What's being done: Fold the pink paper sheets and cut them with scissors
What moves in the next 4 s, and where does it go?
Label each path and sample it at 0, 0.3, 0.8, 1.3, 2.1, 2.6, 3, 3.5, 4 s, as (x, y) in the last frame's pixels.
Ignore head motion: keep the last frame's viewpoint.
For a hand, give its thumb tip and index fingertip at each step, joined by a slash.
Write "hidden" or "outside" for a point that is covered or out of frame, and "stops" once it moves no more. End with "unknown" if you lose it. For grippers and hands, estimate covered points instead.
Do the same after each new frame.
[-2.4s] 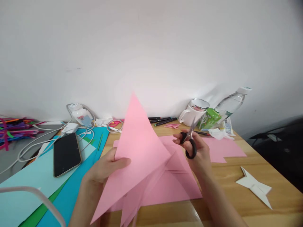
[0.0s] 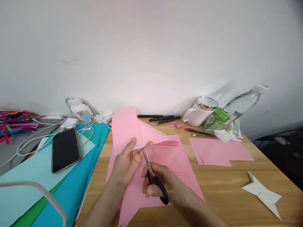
black-handled scissors: (152, 177) (153, 174) (199, 145) (187, 154) (188, 143) (196, 141) (189, 143) (195, 142) (165, 169)
pink paper folded into a triangle: hidden (140, 134) (145, 134) (150, 137) (155, 131) (164, 140) (156, 136) (161, 133) (148, 125)
right hand: (147, 200)/(147, 181) (148, 195)/(147, 180) (186, 140)/(190, 138) (168, 155)/(168, 150) (173, 145)/(179, 140) (181, 139)/(185, 133) (176, 141)/(178, 136) (179, 141)/(183, 134) (159, 172)/(159, 162)

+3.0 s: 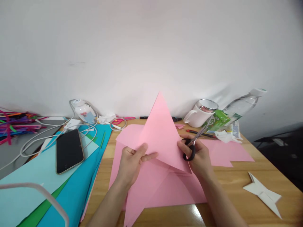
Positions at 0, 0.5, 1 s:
black-handled scissors: (192, 143) (198, 143) (171, 168)
pink paper folded into a triangle: (160, 136) (165, 134) (153, 126)
left hand: (151, 146)/(147, 153) (145, 144)/(138, 154) (133, 139)/(130, 149)
right hand: (180, 142)/(181, 137) (183, 142)/(186, 135) (166, 171)/(165, 161)

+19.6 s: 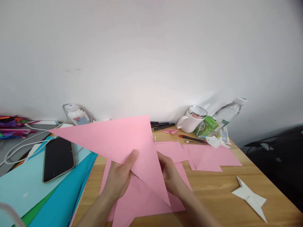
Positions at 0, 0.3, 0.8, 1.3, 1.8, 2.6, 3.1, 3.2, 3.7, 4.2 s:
black-handled scissors: (156, 144) (154, 144) (156, 146) (159, 159) (159, 160) (160, 160) (161, 161) (161, 161) (161, 160) (165, 149)
left hand: (136, 150)/(134, 137) (136, 150)/(133, 138) (138, 151)/(137, 140) (139, 151)/(139, 142) (138, 150)/(138, 139) (139, 151)/(139, 141) (139, 151)/(140, 141) (139, 151)/(140, 142) (139, 151)/(139, 142) (140, 155)/(140, 149)
right hand: (141, 177)/(141, 162) (142, 177)/(144, 156) (144, 171)/(145, 157) (144, 170)/(146, 157) (144, 170)/(145, 156) (145, 170)/(148, 158) (146, 170)/(146, 155) (146, 169)/(146, 156) (147, 164)/(150, 158) (156, 154)/(160, 147)

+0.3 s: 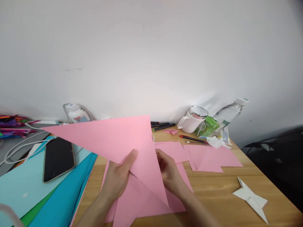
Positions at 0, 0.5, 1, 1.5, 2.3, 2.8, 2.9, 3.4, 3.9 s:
black-handled scissors: (155, 144) (156, 146) (160, 160) (160, 160) (161, 160) (161, 161) (161, 161) (162, 160) (166, 149)
left hand: (137, 150)/(134, 138) (139, 151)/(137, 140) (140, 151)/(140, 142) (139, 150)/(138, 139) (140, 152)/(139, 141) (140, 151)/(140, 141) (140, 151)/(141, 142) (140, 151)/(139, 142) (141, 155)/(140, 149)
right hand: (143, 177)/(145, 156) (145, 171)/(146, 157) (145, 171)/(146, 157) (145, 170)/(146, 157) (146, 170)/(148, 158) (146, 170)/(147, 156) (146, 170)/(147, 156) (148, 165)/(151, 159) (156, 154)/(160, 147)

